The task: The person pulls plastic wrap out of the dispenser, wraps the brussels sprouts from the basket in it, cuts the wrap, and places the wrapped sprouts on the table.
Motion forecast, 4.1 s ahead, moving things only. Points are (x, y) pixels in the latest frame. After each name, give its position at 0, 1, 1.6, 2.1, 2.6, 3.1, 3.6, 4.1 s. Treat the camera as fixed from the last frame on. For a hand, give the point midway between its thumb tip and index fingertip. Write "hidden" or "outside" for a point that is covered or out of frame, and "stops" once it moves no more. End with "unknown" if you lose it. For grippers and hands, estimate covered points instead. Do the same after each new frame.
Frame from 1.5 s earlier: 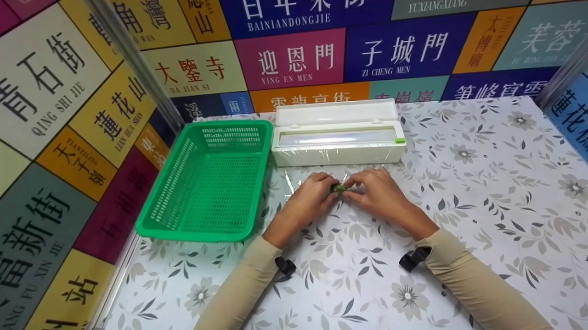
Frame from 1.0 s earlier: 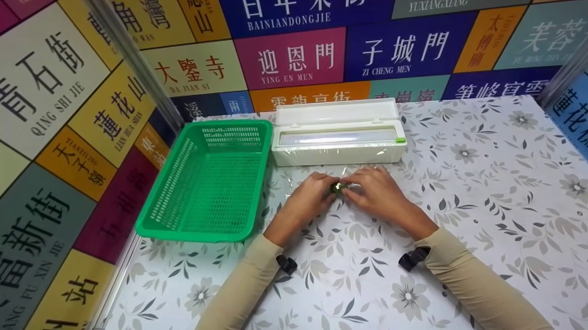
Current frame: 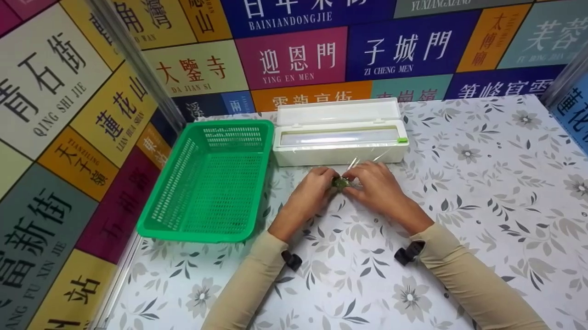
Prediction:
sheet of clear plastic wrap: (340, 173) (340, 171) (343, 169) (343, 171) (347, 173) (319, 178) stops
left hand: (342, 179) (339, 174) (343, 169) (341, 168) (344, 167) (355, 160) (381, 152) (398, 143)
right hand: (349, 179) (349, 173) (352, 170) (353, 171) (362, 157) (397, 135) (400, 139) (402, 138)

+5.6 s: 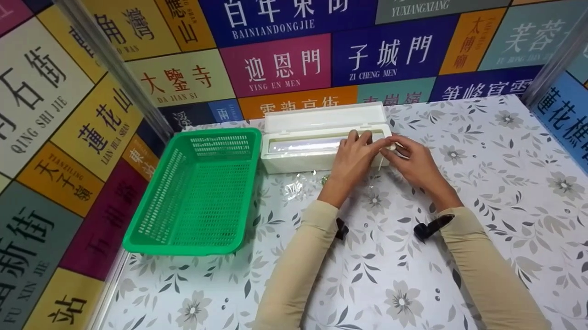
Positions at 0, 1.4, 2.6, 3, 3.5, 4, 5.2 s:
left hand: (388, 141) (379, 142) (362, 143) (356, 143) (346, 144) (331, 146) (313, 146)

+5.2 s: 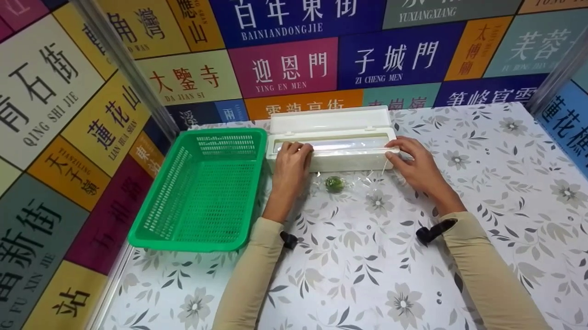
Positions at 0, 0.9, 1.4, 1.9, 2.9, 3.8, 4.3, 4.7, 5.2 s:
left hand: (317, 147) (301, 147) (286, 144) (283, 148) (285, 152) (288, 151) (287, 153) (286, 151) (289, 156)

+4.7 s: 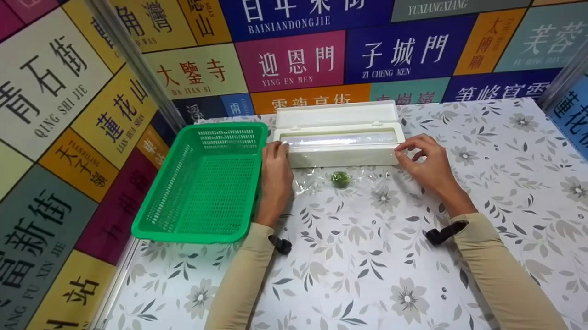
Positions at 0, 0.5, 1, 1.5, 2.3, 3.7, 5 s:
sheet of clear plastic wrap: (343, 174) (343, 174) (344, 175) (344, 178) (342, 181) (351, 179) (350, 193)
left hand: (291, 146) (295, 150) (298, 155) (294, 165) (295, 182) (331, 168) (346, 185)
right hand: (402, 147) (403, 148) (402, 156) (405, 162) (404, 182) (394, 168) (359, 186)

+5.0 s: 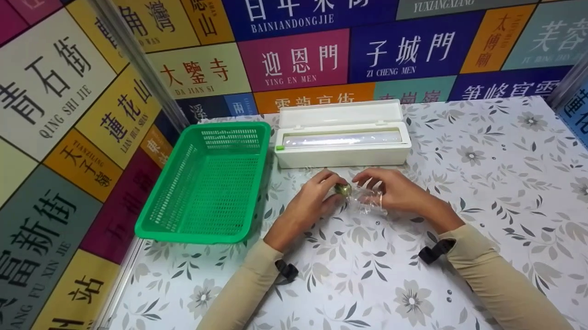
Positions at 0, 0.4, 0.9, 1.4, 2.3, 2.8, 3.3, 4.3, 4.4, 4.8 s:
brussels sprout: (342, 190) (343, 199) (343, 215) (342, 221) stops
sheet of clear plastic wrap: (354, 193) (347, 203) (345, 215) (341, 216) (343, 211) stops
left hand: (350, 186) (350, 196) (350, 219) (350, 217) (353, 200) (348, 198) stops
right hand: (363, 186) (357, 201) (357, 219) (353, 219) (354, 209) (354, 207) (350, 209) (349, 207) stops

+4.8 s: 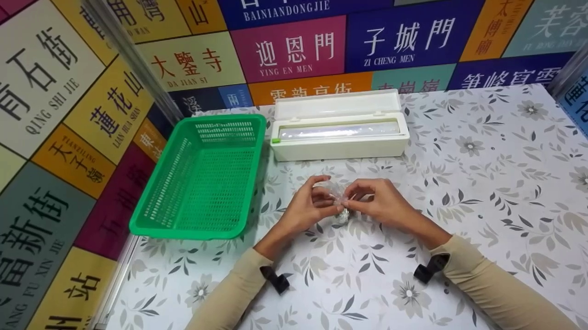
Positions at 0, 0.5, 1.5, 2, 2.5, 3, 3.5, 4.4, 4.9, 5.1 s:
left hand: (343, 189) (346, 197) (347, 203) (346, 206) (347, 205) (346, 204) (348, 207) (345, 204) stops

